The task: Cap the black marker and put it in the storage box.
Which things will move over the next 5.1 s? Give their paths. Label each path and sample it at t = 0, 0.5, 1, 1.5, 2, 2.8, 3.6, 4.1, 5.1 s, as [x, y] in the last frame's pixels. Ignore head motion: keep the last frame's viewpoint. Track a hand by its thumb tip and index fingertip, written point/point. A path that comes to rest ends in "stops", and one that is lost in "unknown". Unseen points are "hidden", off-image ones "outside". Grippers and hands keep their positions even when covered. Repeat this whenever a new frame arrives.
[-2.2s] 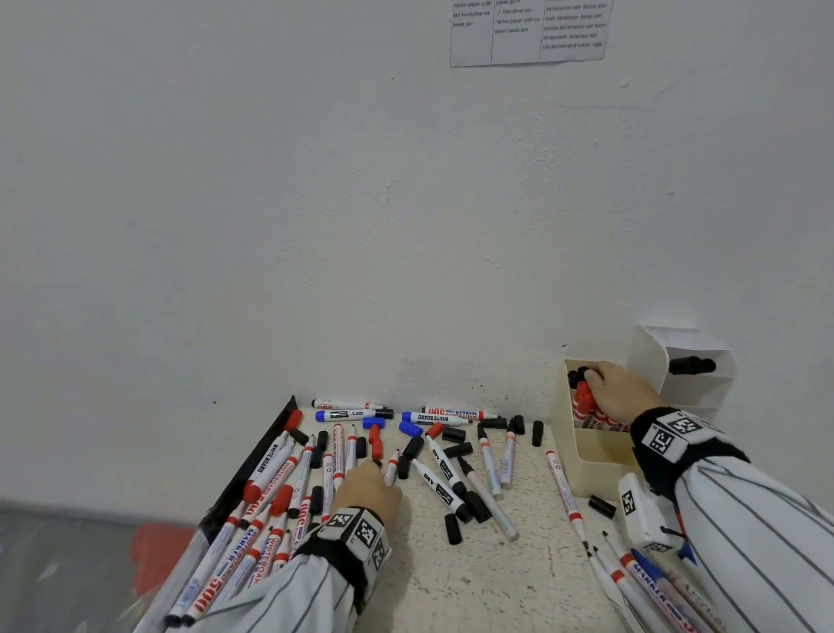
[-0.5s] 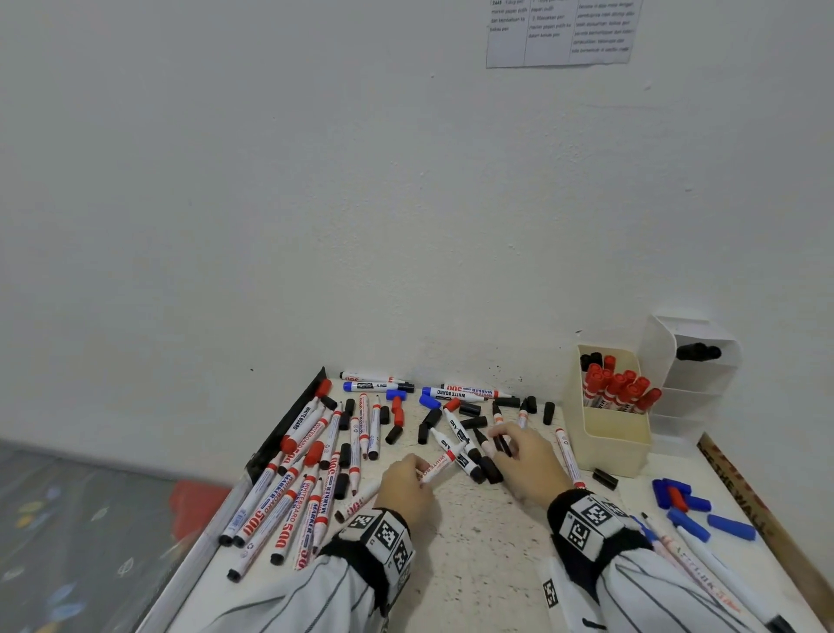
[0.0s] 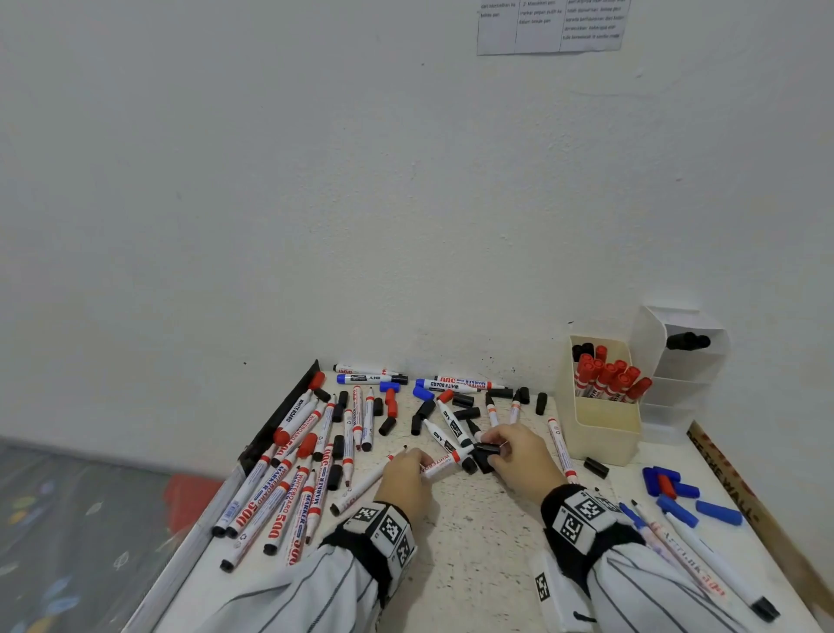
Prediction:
white marker with red print: [443, 463] [442, 466] [444, 463] [455, 465] [461, 465] [539, 370] [599, 340] hidden hidden
black marker cap: [487, 448] [483, 447] [478, 445] [477, 449] [513, 412] [574, 350] [611, 323] [589, 346] [597, 348]
white marker with red print: [361, 487] [361, 487] [361, 487] hidden hidden [420, 454] [415, 450] [413, 451] [405, 429]
left hand: [422, 468]/[433, 462] [422, 472]/[435, 466] [425, 467]/[439, 458] [461, 463]/[461, 478] [468, 465]/[454, 495] [420, 465]/[412, 453] [420, 448]/[414, 439] [412, 446]/[402, 433] [402, 442]/[402, 431]
right hand: [492, 455]/[478, 438] [489, 453]/[475, 436] [484, 447]/[471, 437] [481, 421]/[490, 464] [470, 424]/[477, 456] [580, 333]/[573, 339] [599, 321]/[603, 319] [597, 342]/[596, 348] [484, 472]/[485, 451]

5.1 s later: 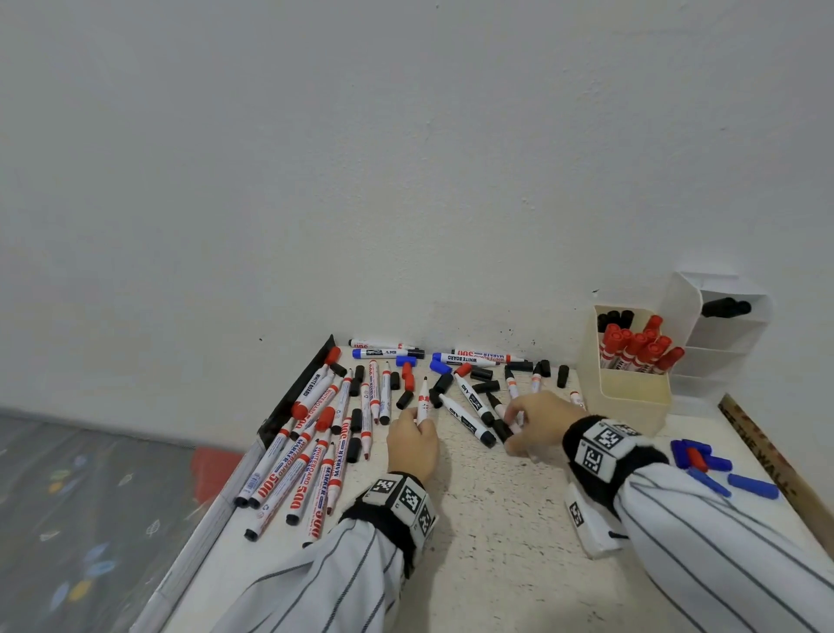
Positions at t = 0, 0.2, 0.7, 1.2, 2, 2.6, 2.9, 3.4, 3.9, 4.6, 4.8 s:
white marker with red print: [424, 402] [416, 401] [412, 406] [417, 404] [459, 420] [463, 420] [467, 425] [463, 411] [479, 412] [593, 324] [608, 328]
black marker cap: [442, 384] [442, 384] [442, 381] [443, 377] [479, 376] [485, 396] [485, 401] [497, 389] [509, 377] [629, 289] [644, 291]
left hand: [421, 415]/[420, 405] [420, 418]/[413, 405] [418, 421]/[404, 403] [421, 420]/[412, 408] [452, 427]/[456, 413] [453, 421]/[460, 407] [477, 427]/[478, 427] [469, 406]/[463, 443] [441, 413]/[453, 406] [336, 460]/[330, 456] [341, 459]/[330, 461]
right hand: [506, 444]/[506, 424] [506, 436]/[509, 427] [433, 402]/[421, 393] [438, 380]/[440, 378] [494, 384]/[479, 375] [490, 395]/[481, 385] [482, 376]/[498, 413] [456, 376]/[465, 403] [506, 357]/[505, 382] [619, 287]/[622, 283] [636, 289]/[639, 286]

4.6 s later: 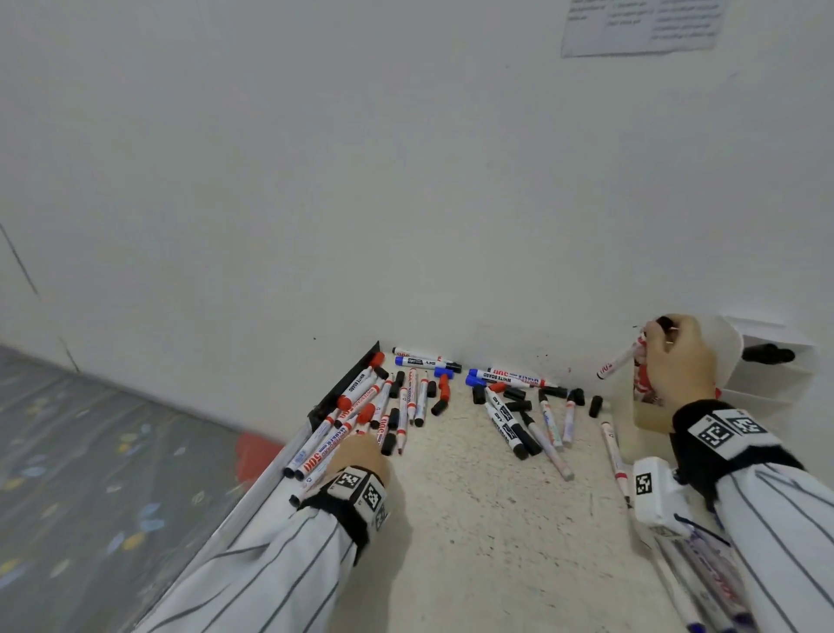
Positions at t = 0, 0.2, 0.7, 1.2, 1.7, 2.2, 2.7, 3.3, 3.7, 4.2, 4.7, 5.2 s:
white marker with red print: [627, 354] [642, 360] [682, 330] [666, 352] hidden hidden hidden hidden hidden hidden hidden hidden
black marker cap: [665, 324] [680, 328] [726, 306] [679, 334] hidden hidden hidden hidden hidden hidden hidden hidden
red-tipped white marker: hidden hidden [385, 394] [384, 374] [377, 373] hidden hidden [405, 416] [462, 434] [464, 443] [457, 430] [439, 452]
black marker cap: hidden hidden hidden hidden hidden [387, 441] [384, 442] [442, 385] [492, 419] [486, 428] [523, 402] hidden
left hand: [373, 449]/[367, 446] [377, 449]/[367, 450] [390, 402]/[384, 402] [391, 368]/[381, 363] [362, 337]/[365, 341] [370, 413]/[378, 423] [362, 434]/[363, 429] [404, 421]/[406, 408] [457, 439]/[460, 424] [470, 454]/[467, 434] [456, 433]/[453, 430] [440, 428]/[433, 435]
right hand: [654, 321]/[658, 318] [671, 324]/[675, 323] [716, 308]/[721, 301] [674, 337]/[676, 331] [660, 350]/[662, 361] [515, 358]/[504, 356] [378, 452]/[375, 433] [435, 387]/[437, 384] [490, 424]/[491, 412] [487, 427]/[481, 422] [526, 406]/[515, 394] [537, 410]/[530, 412]

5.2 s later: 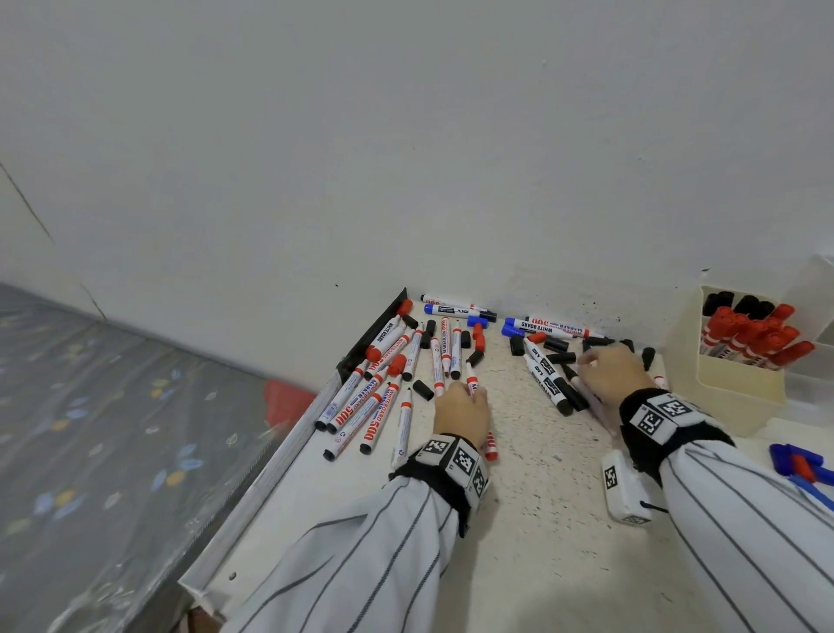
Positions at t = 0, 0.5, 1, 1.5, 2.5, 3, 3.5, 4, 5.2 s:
red-tipped white marker: [478, 407] [475, 406] [478, 376] [494, 379] [523, 371] [546, 353] [767, 299] [744, 327] hidden
red marker cap: [480, 342] [489, 334] [498, 325] [526, 354] [532, 353] [578, 322] [812, 264] [769, 299] hidden
white marker with red print: [403, 428] [403, 428] [403, 428] [403, 428] [403, 428] [429, 416] [455, 405] [479, 395] [513, 377]
left hand: [480, 383]/[471, 389] [474, 382]/[466, 392] [479, 381]/[470, 378] [496, 385]/[492, 376] [518, 375]/[530, 400] [449, 386]/[441, 373] [426, 395]/[403, 385] [476, 379]/[456, 365] [506, 388]/[502, 377]
right hand: [586, 364]/[577, 365] [468, 345]/[467, 342] [499, 326]/[497, 322] [532, 349]/[522, 350] [520, 337]/[529, 367] [581, 305]/[570, 320] [815, 262]/[811, 263] [765, 298]/[766, 289] [733, 322]/[720, 326]

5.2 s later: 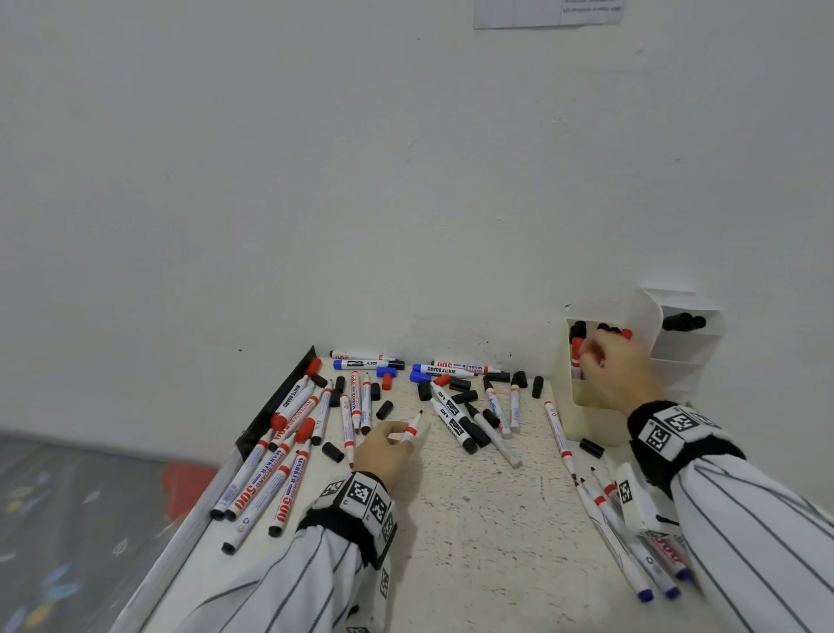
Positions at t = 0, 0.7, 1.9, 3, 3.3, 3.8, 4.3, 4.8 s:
white marker with red print: [407, 429] [456, 451] [475, 450] [467, 434] [501, 399] [601, 307] [593, 322] hidden
black marker cap: [592, 448] [593, 440] [494, 439] [525, 377] [533, 360] [635, 280] [602, 307] hidden
white marker with black label: [453, 426] [453, 426] [453, 426] [453, 426] [453, 426] [457, 426] [455, 430] [439, 437]
left hand: [411, 437]/[408, 426] [450, 450]/[462, 436] [469, 442]/[478, 449] [469, 422]/[482, 449] [458, 429]/[472, 428] [455, 426]/[459, 419] [458, 415]/[451, 413] [453, 419]/[450, 414]
right hand: [586, 350]/[577, 355] [596, 454]/[583, 450] [488, 412]/[506, 450] [459, 400]/[474, 429] [533, 346]/[527, 353] [629, 275]/[625, 270] [596, 305]/[597, 305] [591, 325]/[588, 332]

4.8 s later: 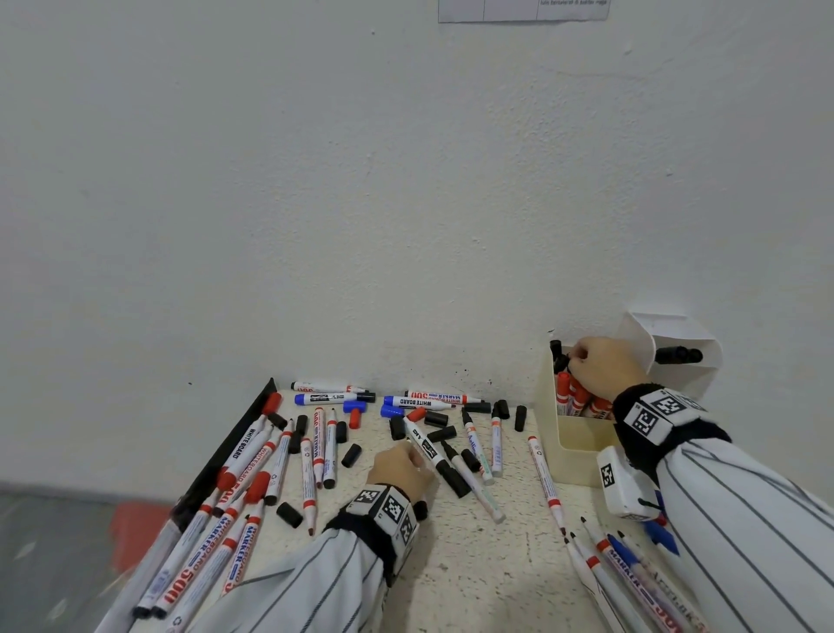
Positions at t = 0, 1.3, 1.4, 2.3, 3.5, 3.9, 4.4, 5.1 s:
white marker with black label: [412, 493] [383, 463] [381, 464] [431, 473] [435, 495] [438, 500] [454, 493] [456, 487]
black marker cap: [470, 459] hidden hidden [461, 442] [468, 468] [466, 475] [474, 472] [475, 470]
left hand: [429, 467]/[424, 460] [382, 454]/[379, 439] [381, 455]/[378, 440] [422, 480]/[427, 472] [442, 500]/[444, 474] [454, 499]/[451, 485] [458, 487]/[459, 489] [454, 480]/[461, 490]
right hand: [578, 357]/[575, 363] [455, 490]/[448, 464] [456, 490]/[451, 466] [460, 437]/[454, 433] [473, 459]/[458, 455] [466, 454]/[466, 471] [470, 456]/[464, 470] [474, 449]/[471, 475]

